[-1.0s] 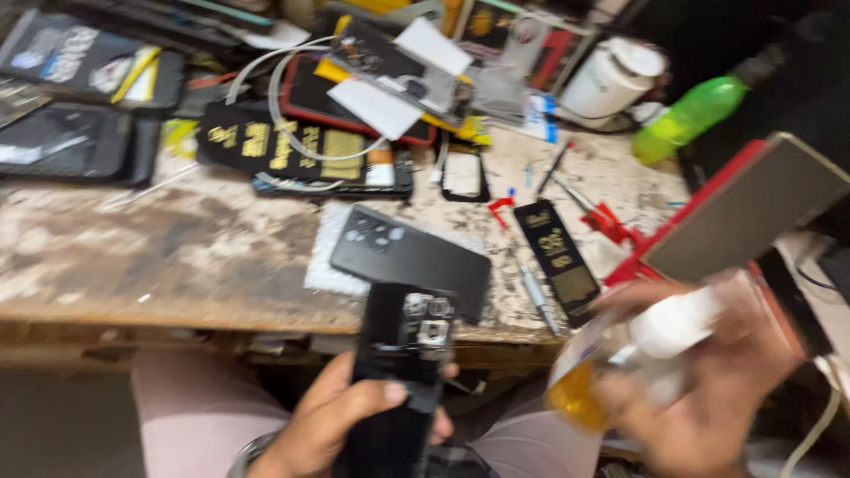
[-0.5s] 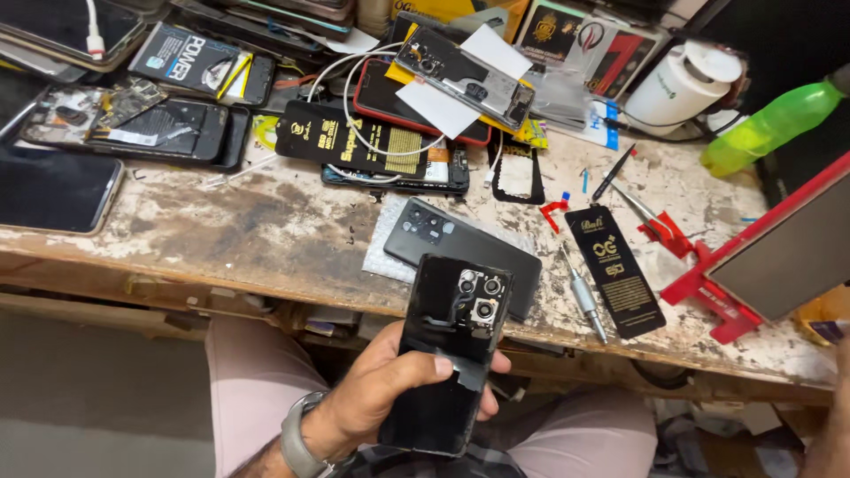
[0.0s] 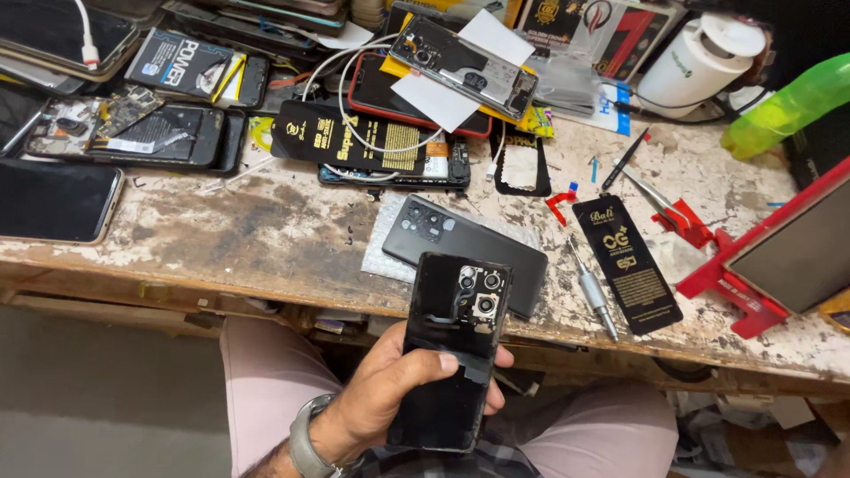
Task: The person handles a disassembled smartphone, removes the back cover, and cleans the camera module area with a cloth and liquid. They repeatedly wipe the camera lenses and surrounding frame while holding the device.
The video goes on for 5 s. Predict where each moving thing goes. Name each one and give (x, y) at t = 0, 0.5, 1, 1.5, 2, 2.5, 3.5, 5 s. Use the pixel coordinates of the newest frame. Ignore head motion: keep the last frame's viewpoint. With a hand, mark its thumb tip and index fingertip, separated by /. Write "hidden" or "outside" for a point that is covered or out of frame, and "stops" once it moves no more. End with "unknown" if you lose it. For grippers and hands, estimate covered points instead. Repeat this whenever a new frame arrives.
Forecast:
black smartphone with exposed cameras: (448, 353) (465, 354) (473, 359) (475, 365) (471, 362) (460, 356) (460, 357) (466, 372)
thin dark plastic sheet: (470, 368) (489, 370) (484, 378) (479, 385) (474, 386) (477, 374) (442, 371) (449, 391)
left hand: (450, 357)/(496, 348) (467, 372)/(495, 349) (435, 335)/(507, 340) (436, 338)/(510, 347) (432, 337)/(509, 342) (422, 322)/(496, 330) (419, 326)/(479, 332) (424, 327)/(502, 350)
right hand: (715, 319)/(798, 295) (507, 384)/(506, 349) (496, 390)/(500, 373) (488, 403)/(496, 390) (478, 407)/(489, 394) (475, 392)/(492, 373) (455, 386)/(454, 371) (484, 424)/(471, 396)

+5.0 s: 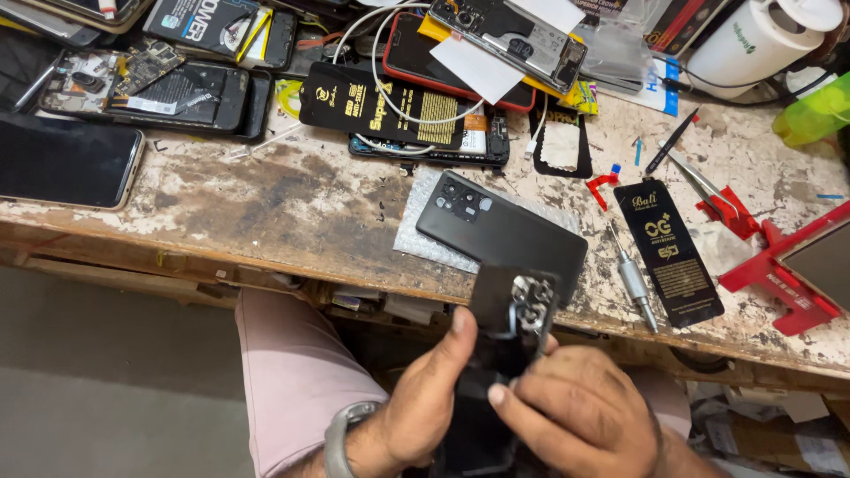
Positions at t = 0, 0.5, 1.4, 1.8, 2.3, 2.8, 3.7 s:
black smartphone with exposed cameras: (498, 365) (501, 346) (494, 361) (494, 363) (466, 350) (473, 342) (476, 320)
thin dark plastic sheet: (482, 385) (480, 388) (477, 393) (479, 395) (475, 364) (492, 368) (490, 353)
left hand: (455, 317)/(536, 343) (466, 324)/(511, 351) (464, 322)/(533, 342) (461, 314)/(533, 345) (425, 302)/(501, 312) (435, 322)/(508, 317) (434, 339)/(494, 295)
right hand: (517, 420)/(507, 393) (479, 386)/(484, 366) (491, 428)/(481, 414) (484, 422)/(471, 416) (495, 375)/(530, 326) (496, 377)/(512, 370) (498, 372)/(513, 358)

